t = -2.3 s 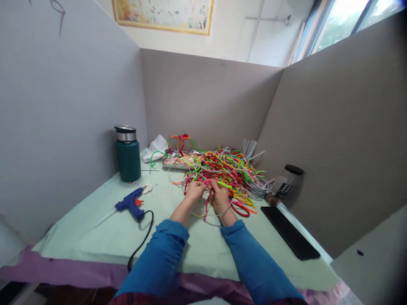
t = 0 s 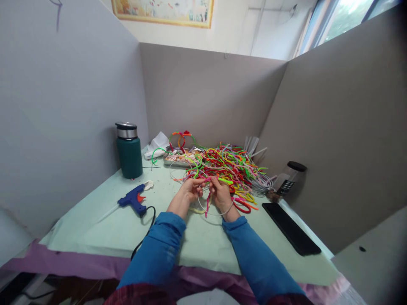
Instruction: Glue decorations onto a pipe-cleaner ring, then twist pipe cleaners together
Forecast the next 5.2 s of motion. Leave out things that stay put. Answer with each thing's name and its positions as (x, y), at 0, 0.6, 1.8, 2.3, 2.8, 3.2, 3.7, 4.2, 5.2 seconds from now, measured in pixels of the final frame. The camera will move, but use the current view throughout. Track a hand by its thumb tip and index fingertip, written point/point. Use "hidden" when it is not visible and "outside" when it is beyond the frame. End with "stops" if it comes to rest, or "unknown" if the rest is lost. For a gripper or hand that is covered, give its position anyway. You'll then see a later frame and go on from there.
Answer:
gray headband ring wrapped with green and magenta pipe cleaners: (216, 192) (217, 190) (218, 191) (218, 191) (198, 167) (198, 167) (197, 167) (177, 134) (197, 163)
left hand: (205, 179)/(206, 181) (205, 179)/(208, 177) (207, 180)/(208, 182) (207, 178)/(207, 183) (197, 168)/(196, 173) (194, 167)/(193, 172) (191, 165)/(190, 171) (176, 138)/(178, 143) (193, 162)/(191, 166)
right hand: (212, 177)/(212, 184) (216, 175)/(214, 180) (213, 176)/(213, 184) (213, 176)/(212, 181) (231, 173)/(228, 174) (208, 196)/(211, 202) (213, 189)/(209, 189) (180, 199)/(175, 194) (220, 170)/(220, 163)

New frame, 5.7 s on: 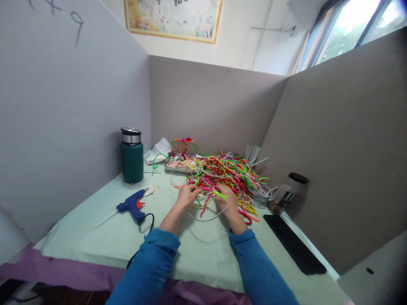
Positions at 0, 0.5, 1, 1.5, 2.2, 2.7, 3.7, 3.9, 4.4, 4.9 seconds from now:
gray headband ring wrapped with green and magenta pipe cleaners: (209, 202) (207, 210) (206, 215) (207, 211) stops
pale pink pipe cleaner: hidden hidden hidden hidden (222, 176) (219, 162) (221, 171) (206, 171) (207, 171) (224, 192)
left hand: (202, 190)/(199, 195) (204, 185)/(202, 193) (207, 190)/(204, 195) (204, 189)/(202, 192) (205, 191)/(199, 196) (204, 191)/(198, 196) (211, 193)/(208, 197) (201, 185)/(201, 189) (203, 186)/(204, 190) (218, 218)/(216, 221)
right hand: (215, 190)/(214, 189) (222, 189)/(216, 183) (218, 189)/(214, 186) (223, 183)/(221, 183) (229, 179)/(229, 181) (228, 171)/(224, 176) (219, 177)/(214, 177) (207, 189)/(205, 191) (229, 180)/(230, 178) (226, 179)/(220, 184)

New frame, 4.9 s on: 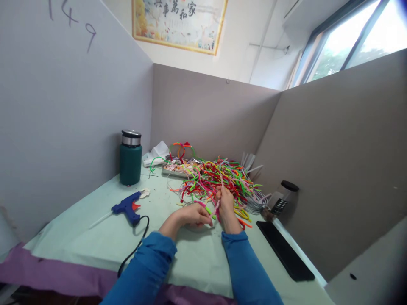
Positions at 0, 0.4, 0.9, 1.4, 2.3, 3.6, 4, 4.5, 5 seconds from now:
pale pink pipe cleaner: (220, 197) (218, 218) (212, 226) (210, 233) (213, 220) (224, 203) (229, 188) (209, 180) (217, 184)
left hand: (213, 222)/(211, 226) (200, 189)/(200, 194) (194, 185)/(193, 190) (192, 191)/(191, 196) (198, 194)/(196, 199) (196, 193)/(196, 195) (202, 197)/(202, 195) (204, 196)/(200, 203) (205, 203)/(202, 207)
right hand: (222, 184)/(217, 189) (207, 192)/(204, 197) (199, 199)/(196, 205) (197, 199)/(194, 201) (206, 195)/(206, 201) (206, 191)/(203, 197) (211, 189)/(212, 200) (209, 190)/(206, 193) (204, 192)/(207, 195)

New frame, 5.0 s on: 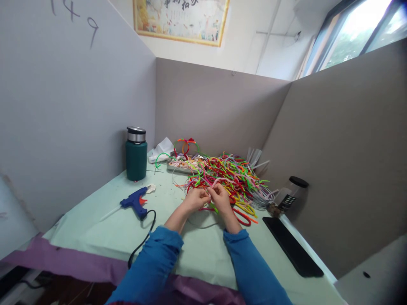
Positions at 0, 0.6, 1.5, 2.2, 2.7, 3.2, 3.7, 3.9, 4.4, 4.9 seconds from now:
pale pink pipe cleaner: (222, 180) (227, 179) (237, 176) (217, 171) (221, 163) (227, 166) (225, 172) (224, 172) (219, 164) (227, 170)
left hand: (210, 198)/(207, 202) (211, 193)/(210, 200) (211, 195)/(211, 199) (210, 192)/(208, 200) (212, 193)/(208, 197) (211, 194)/(208, 198) (209, 193)/(209, 196) (206, 193)/(207, 196) (204, 196)/(204, 199) (196, 197)/(197, 197)
right hand: (209, 188)/(212, 190) (216, 184)/(215, 187) (218, 182)/(221, 188) (212, 186)/(211, 189) (214, 186)/(214, 186) (216, 184)/(217, 186) (216, 184)/(216, 187) (212, 185)/(212, 187) stops

